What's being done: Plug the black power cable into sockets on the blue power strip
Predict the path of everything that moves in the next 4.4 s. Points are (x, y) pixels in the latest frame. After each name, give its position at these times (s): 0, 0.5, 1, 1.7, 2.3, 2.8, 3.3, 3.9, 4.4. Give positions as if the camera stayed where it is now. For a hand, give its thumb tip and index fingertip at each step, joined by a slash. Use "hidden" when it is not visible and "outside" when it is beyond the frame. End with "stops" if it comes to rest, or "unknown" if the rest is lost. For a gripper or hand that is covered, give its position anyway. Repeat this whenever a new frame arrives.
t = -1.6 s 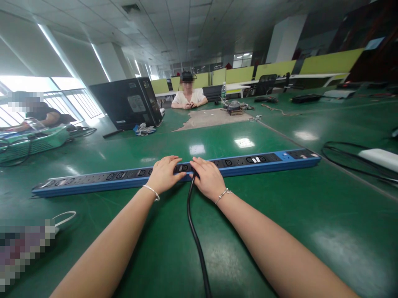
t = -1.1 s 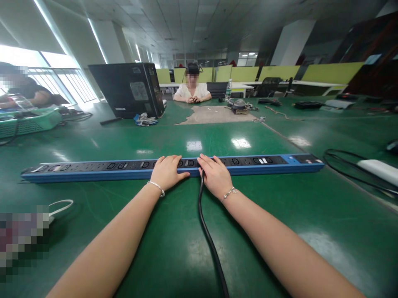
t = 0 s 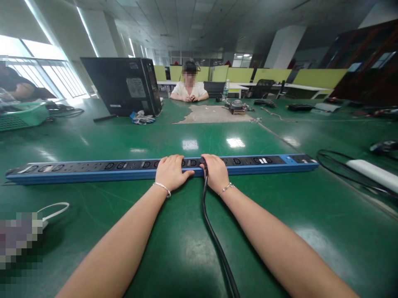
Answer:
black power cable with plug: (206, 218) (249, 211) (274, 218) (263, 218) (262, 217) (265, 220) (316, 221) (307, 221) (303, 220)
right hand: (202, 165)/(200, 157) (241, 146)/(241, 140) (253, 157)/(250, 152) (248, 161)/(244, 155) (248, 160)/(248, 154) (247, 160)/(247, 155) (302, 155)/(298, 154) (284, 155)/(283, 154) (280, 159)/(280, 155)

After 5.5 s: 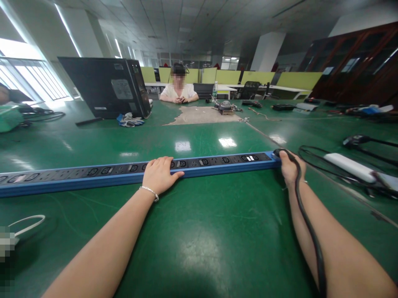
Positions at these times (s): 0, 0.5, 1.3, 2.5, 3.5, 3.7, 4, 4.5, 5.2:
black power cable with plug: (303, 213) (300, 211) hidden (293, 210) (289, 214) (286, 215) (294, 208) (269, 212) (252, 213)

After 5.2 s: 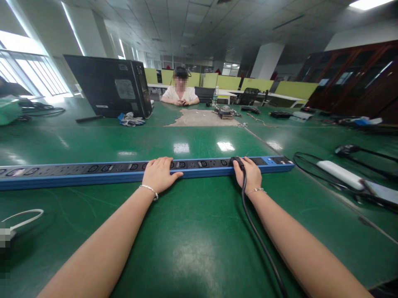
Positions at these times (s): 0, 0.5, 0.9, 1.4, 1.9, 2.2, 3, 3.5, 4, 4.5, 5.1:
black power cable with plug: (248, 215) (248, 218) (253, 214) (220, 213) (202, 215) (200, 217) (199, 216) (198, 217) (196, 215) (188, 207) (143, 220)
left hand: (181, 173)/(173, 159) (181, 172)/(173, 160) (182, 172)/(173, 160) (182, 173)/(173, 160) (182, 173)/(174, 160) (182, 173)/(174, 160) (192, 171)/(198, 159) (191, 166)/(198, 160) (193, 166)/(197, 161) (184, 146)/(182, 136) (156, 162)/(153, 155)
right hand: (235, 162)/(236, 159) (235, 163)/(236, 159) (240, 157)/(240, 154) (196, 157)/(196, 153) (191, 159)/(193, 156) (191, 164)/(191, 157) (194, 174)/(194, 158) (197, 174)/(198, 158) stops

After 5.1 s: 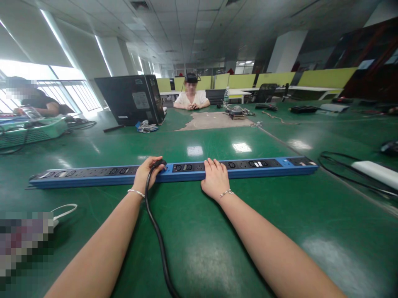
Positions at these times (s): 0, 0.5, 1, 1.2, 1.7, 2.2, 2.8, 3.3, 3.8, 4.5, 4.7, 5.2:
black power cable with plug: (152, 219) (156, 219) (157, 224) (164, 234) (170, 240) (168, 237) (164, 235) (162, 232) (130, 233) (126, 235) stops
left hand: (164, 165)/(162, 158) (166, 166)/(165, 159) (167, 167)/(167, 161) (167, 168)/(168, 161) (167, 168)/(167, 161) (168, 168)/(168, 161) (169, 170)/(170, 164) (171, 170)/(170, 165) (122, 160)/(117, 155) (133, 168)/(131, 161) (135, 170)/(133, 162) (134, 172)/(134, 165)

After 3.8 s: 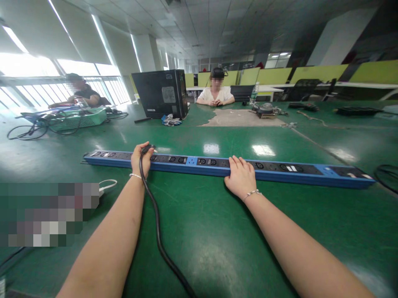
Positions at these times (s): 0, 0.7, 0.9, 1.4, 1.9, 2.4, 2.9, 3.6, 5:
black power cable with plug: (157, 213) (153, 214) (152, 214) (153, 216) (154, 217) (153, 215) (153, 210) (179, 214) (181, 212)
left hand: (154, 148)/(150, 143) (162, 156)/(161, 150) (163, 158)/(162, 151) (163, 160)/(162, 153) (162, 160)/(162, 152) (162, 160)/(162, 152) (150, 148)/(146, 140) (192, 160)/(193, 152) (191, 160)/(193, 154)

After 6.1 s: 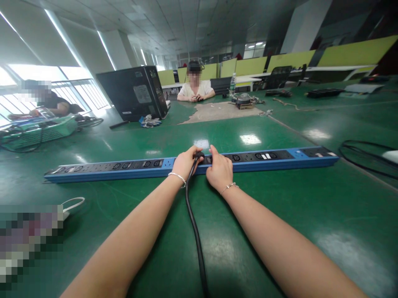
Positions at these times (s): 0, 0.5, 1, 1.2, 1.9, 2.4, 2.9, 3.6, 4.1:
black power cable with plug: (192, 217) (196, 217) (200, 218) (201, 218) (202, 216) (204, 214) (205, 211) (277, 215) (266, 216)
left hand: (201, 159)/(201, 151) (200, 159)/(200, 152) (201, 160)/(204, 156) (198, 163)/(204, 155) (195, 169)/(187, 156) stops
right hand: (212, 166)/(211, 146) (211, 166)/(208, 149) (210, 166)/(208, 149) (209, 165)/(208, 149) (199, 165)/(194, 156) (199, 162)/(198, 153) (200, 155)/(199, 146) (254, 150)/(252, 146) (248, 156)/(246, 149)

